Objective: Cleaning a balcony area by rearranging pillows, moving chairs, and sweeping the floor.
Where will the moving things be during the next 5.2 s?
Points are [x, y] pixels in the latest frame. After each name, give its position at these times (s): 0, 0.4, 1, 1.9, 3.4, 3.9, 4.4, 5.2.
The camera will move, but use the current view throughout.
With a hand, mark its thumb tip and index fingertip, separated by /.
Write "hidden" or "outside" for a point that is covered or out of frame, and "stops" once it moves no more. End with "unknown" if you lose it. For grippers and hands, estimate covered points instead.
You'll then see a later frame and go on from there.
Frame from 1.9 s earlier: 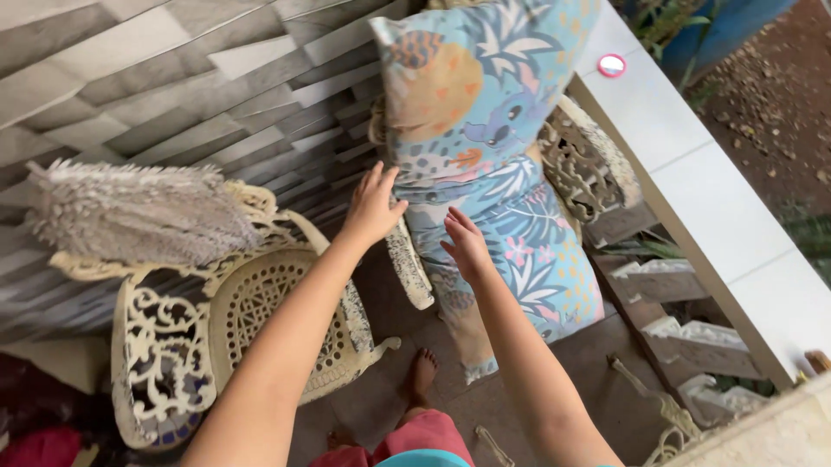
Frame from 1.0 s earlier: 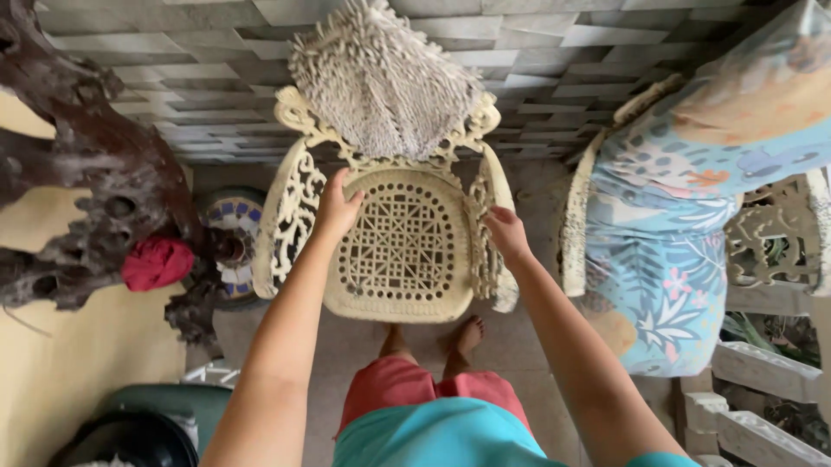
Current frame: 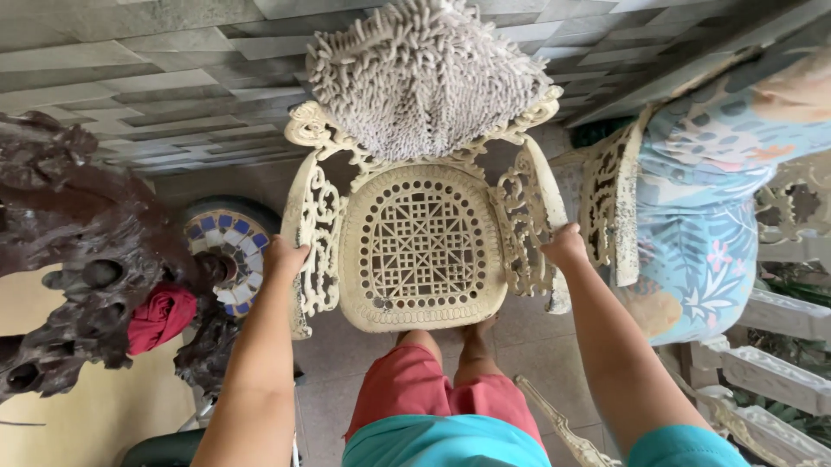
cream cast-iron armchair with shaggy grey mat: [422, 214] [420, 223] [431, 261] [470, 352] [468, 391] [459, 342] [454, 300] [462, 286]
left hand: [308, 246]/[282, 242] [304, 253]/[277, 249] [300, 279]/[269, 276] [328, 351]/[298, 348] [328, 424]/[293, 427] [329, 353]/[299, 343] [331, 297]/[308, 282] [354, 293]/[332, 282]
right hand: [540, 246]/[573, 229] [535, 252]/[565, 237] [540, 256]/[560, 239] [567, 330]/[591, 313] [577, 363]/[596, 344] [583, 362]/[599, 349] [568, 360]/[592, 348] [591, 335]/[612, 332]

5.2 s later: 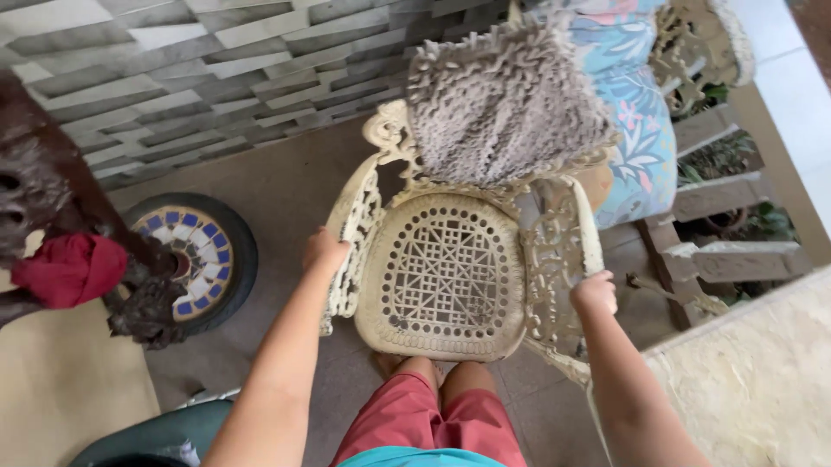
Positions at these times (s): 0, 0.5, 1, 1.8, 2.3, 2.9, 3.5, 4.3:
cream cast-iron armchair with shaggy grey mat: [452, 240] [462, 241] [473, 230] stops
left hand: [346, 243]/[326, 236] [364, 272]/[326, 249] [456, 306]/[422, 275] outside outside outside outside outside
right hand: [587, 283]/[608, 279] [605, 282]/[639, 267] [558, 304]/[595, 274] outside outside outside outside outside

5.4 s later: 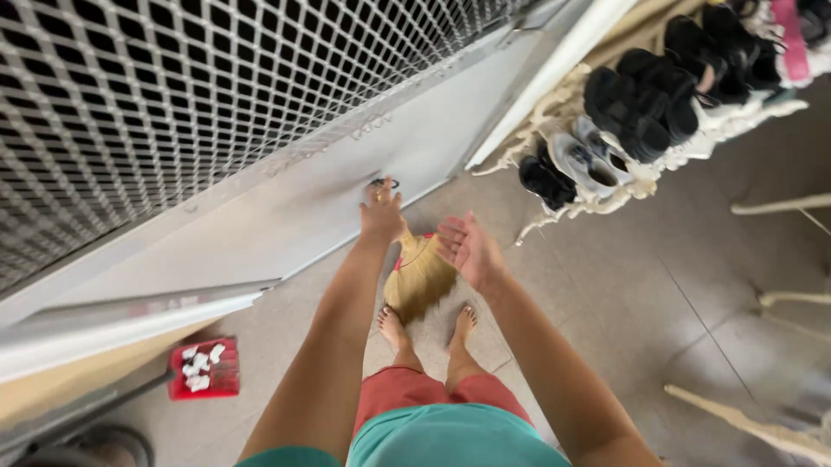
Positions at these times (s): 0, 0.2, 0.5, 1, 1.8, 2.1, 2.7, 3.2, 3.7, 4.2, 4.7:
straw broom: [409, 244] [407, 245] [430, 258] [469, 278] [647, 289] [709, 272] [785, 221] outside outside outside outside
left hand: [397, 219]/[397, 194] [398, 215]/[391, 189] [462, 220]/[454, 196] [581, 265]/[612, 247] outside outside outside outside outside outside outside
right hand: [471, 215]/[447, 219] [477, 238]/[455, 242] [498, 240]/[473, 245] [557, 279]/[525, 282] [830, 340]/[807, 335] outside outside outside outside outside outside

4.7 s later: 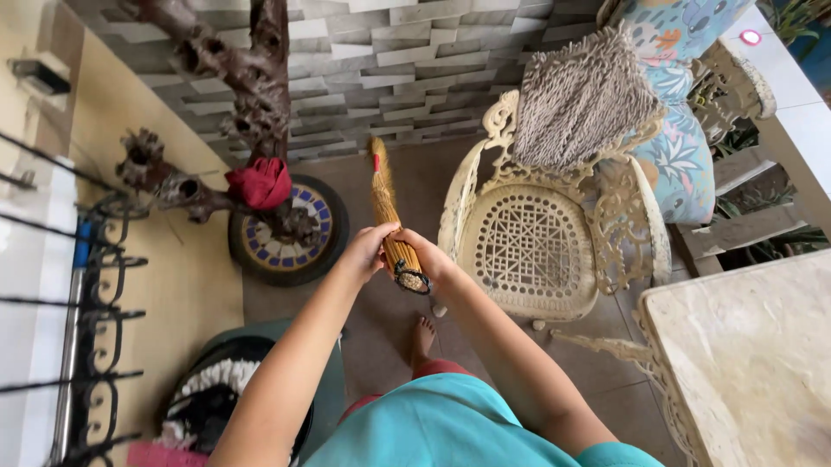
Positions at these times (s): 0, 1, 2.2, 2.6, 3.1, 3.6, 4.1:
straw broom: [387, 214] [394, 83] [431, 91] [423, 73] [428, 87] [418, 67] [419, 78]
left hand: [393, 223]/[397, 235] [398, 114]/[396, 125] [392, 92]/[395, 95] [399, 102]/[401, 105] [393, 106]/[396, 109] [396, 107]/[398, 110] [397, 112]/[398, 114]
right hand: [397, 232]/[383, 250] [387, 77]/[375, 86] [407, 111]/[416, 114] [426, 90]/[433, 96] [411, 109]/[419, 111] [424, 96]/[434, 89] [424, 108]/[430, 99]

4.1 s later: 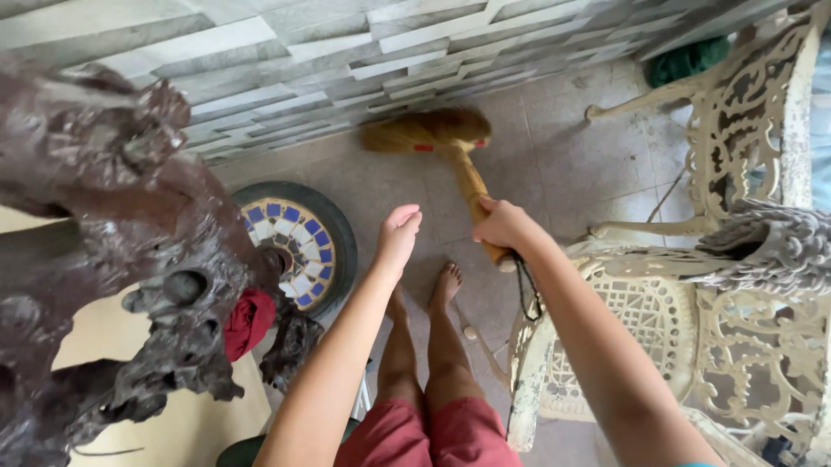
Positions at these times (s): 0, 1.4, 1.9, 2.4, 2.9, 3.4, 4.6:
straw broom: [462, 161] [401, 215] [366, 198] [457, 197] [544, 193] [484, 221] [428, 200]
left hand: [419, 215]/[419, 207] [395, 265]/[391, 255] [395, 264]/[392, 255] [426, 205]/[418, 197] [500, 217]/[487, 213] [517, 262]/[520, 274] [413, 235]/[408, 223]
right hand: [476, 240]/[479, 198] [445, 281]/[449, 246] [411, 264]/[406, 244] [522, 268]/[520, 240] [517, 221]/[523, 220] [507, 270]/[497, 262] [475, 295]/[469, 235]

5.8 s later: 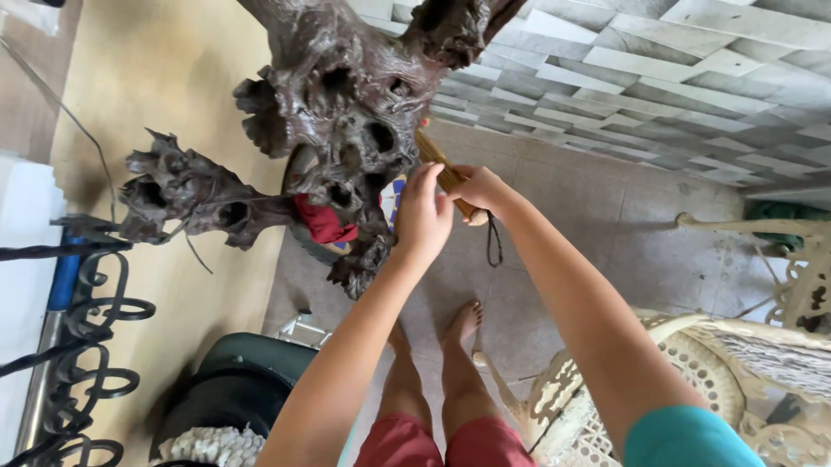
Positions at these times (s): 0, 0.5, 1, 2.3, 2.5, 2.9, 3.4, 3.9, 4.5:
straw broom: [426, 149] [447, 181] [416, 158] [325, 124] [370, 137] [445, 158] [468, 156] [485, 192] [450, 171]
left hand: [441, 193]/[437, 164] [426, 101]/[390, 52] [366, 115]/[319, 66] [420, 110]/[409, 53] [409, 106]/[397, 57] [407, 121]/[380, 65] [411, 120]/[373, 67] [409, 125]/[368, 70] [420, 131]/[384, 76]
right hand: [447, 195]/[447, 170] [469, 226]/[471, 215] [457, 206]/[458, 192] [434, 165]/[439, 169] [430, 170]/[441, 174] [479, 201]/[482, 202] [497, 204]/[499, 206] [514, 245]/[519, 247] [479, 220]/[482, 221]

